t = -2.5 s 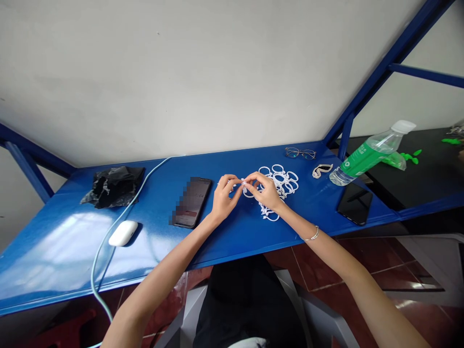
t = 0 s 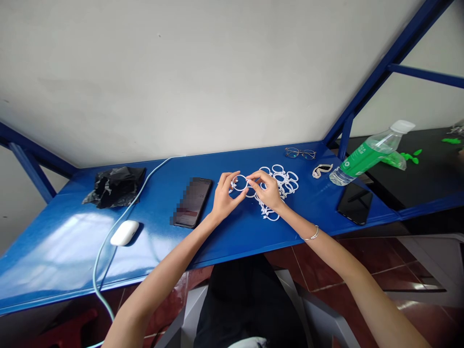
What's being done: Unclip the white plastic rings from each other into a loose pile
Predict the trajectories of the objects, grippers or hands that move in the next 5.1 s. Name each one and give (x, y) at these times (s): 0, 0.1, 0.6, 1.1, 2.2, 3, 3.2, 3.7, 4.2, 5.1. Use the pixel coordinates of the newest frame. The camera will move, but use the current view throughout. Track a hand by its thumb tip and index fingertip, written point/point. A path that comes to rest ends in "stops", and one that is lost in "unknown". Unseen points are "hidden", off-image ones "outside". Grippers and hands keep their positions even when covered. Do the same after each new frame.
white plastic ring: (241, 183) (241, 183) (241, 183) (242, 184) (230, 183) hidden hidden hidden hidden hidden
white plastic ring: (250, 191) (250, 191) (250, 191) (250, 191) (250, 190) (245, 183) (244, 182) (242, 181) stops
left hand: (247, 188)/(242, 173) (246, 188)/(242, 172) (247, 187)/(243, 176) (248, 188)/(244, 177) (233, 186)/(228, 177) (241, 189)/(244, 177) (244, 189)/(245, 186) (244, 187)/(243, 184) (246, 188)/(241, 171) (245, 187)/(243, 175)
right hand: (249, 181)/(246, 180) (249, 180)/(247, 180) (250, 181)/(248, 182) (250, 181)/(249, 185) (249, 195)/(242, 180) (242, 189)/(243, 167) (241, 189)/(243, 168) (251, 178)/(244, 171) (250, 178)/(245, 178) (249, 179)/(245, 179)

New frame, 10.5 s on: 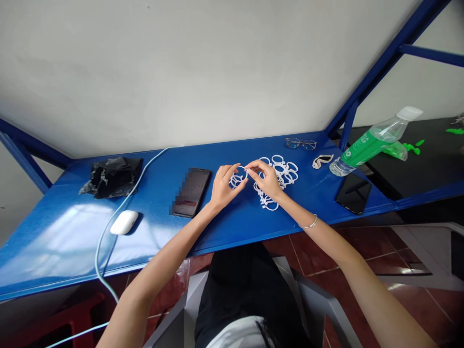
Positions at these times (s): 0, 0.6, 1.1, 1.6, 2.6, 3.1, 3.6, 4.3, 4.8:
white plastic ring: (265, 162) (265, 162) (265, 162) (265, 162) (265, 162) (264, 162) (261, 165) (255, 168) (242, 168)
right hand: (248, 170)/(245, 170) (248, 170)/(244, 168) (247, 169)/(246, 169) (248, 169)/(246, 170) (247, 170)/(244, 168) (260, 165)/(261, 162) (263, 169)/(262, 170) (264, 171)/(259, 169) (251, 168)/(247, 168)

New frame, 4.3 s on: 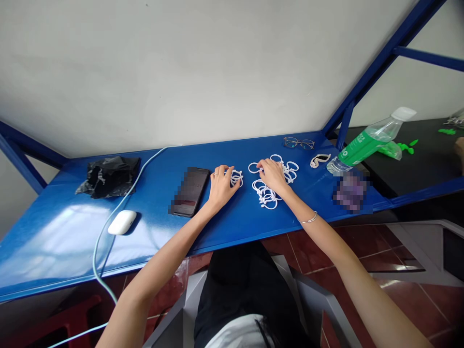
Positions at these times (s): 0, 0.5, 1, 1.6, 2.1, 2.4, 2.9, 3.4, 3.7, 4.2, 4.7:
white plastic ring: (254, 167) (241, 168) (238, 173) (237, 175) stops
left hand: (237, 180)/(235, 168) (241, 178)/(238, 163) (244, 178)/(240, 168) (241, 172)/(241, 177) (237, 170)/(240, 177) (247, 180)/(242, 169) stops
right hand: (262, 170)/(257, 169) (250, 167)/(245, 167) (247, 171)/(244, 171) stops

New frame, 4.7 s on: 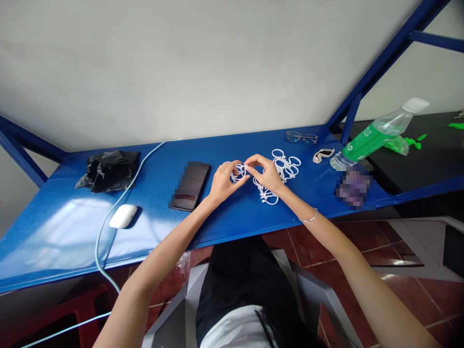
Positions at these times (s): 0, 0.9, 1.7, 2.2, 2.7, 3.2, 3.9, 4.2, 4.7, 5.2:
right hand: (245, 166)/(244, 166) (245, 166)/(243, 166) (245, 166)/(245, 169) (245, 167)/(243, 166) (245, 166)/(244, 170) (246, 167)/(245, 170) (246, 167)/(246, 171) (245, 166)/(243, 168) (245, 166)/(243, 167) (258, 159)/(259, 156)

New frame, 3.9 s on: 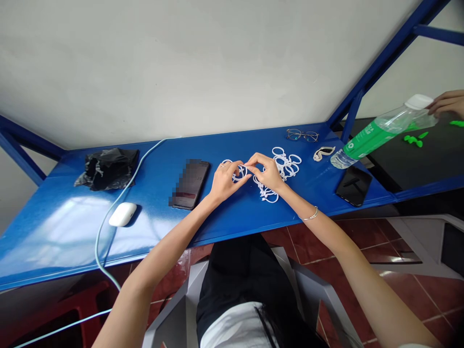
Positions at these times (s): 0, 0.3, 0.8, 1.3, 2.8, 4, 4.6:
white plastic ring: (278, 152) (278, 152) (278, 152) (278, 152) (251, 160) (243, 159) (241, 167)
left hand: (250, 174)/(244, 166) (247, 173)/(243, 165) (243, 171)/(241, 159) (241, 173)/(238, 164) (241, 174)/(237, 164) (243, 168)/(243, 153) (244, 169)/(243, 154)
right hand: (246, 165)/(247, 169) (245, 164)/(244, 166) (245, 164)/(244, 165) (259, 157)/(259, 154) (259, 163)/(254, 158) (252, 160)/(248, 159) (250, 165)/(251, 164)

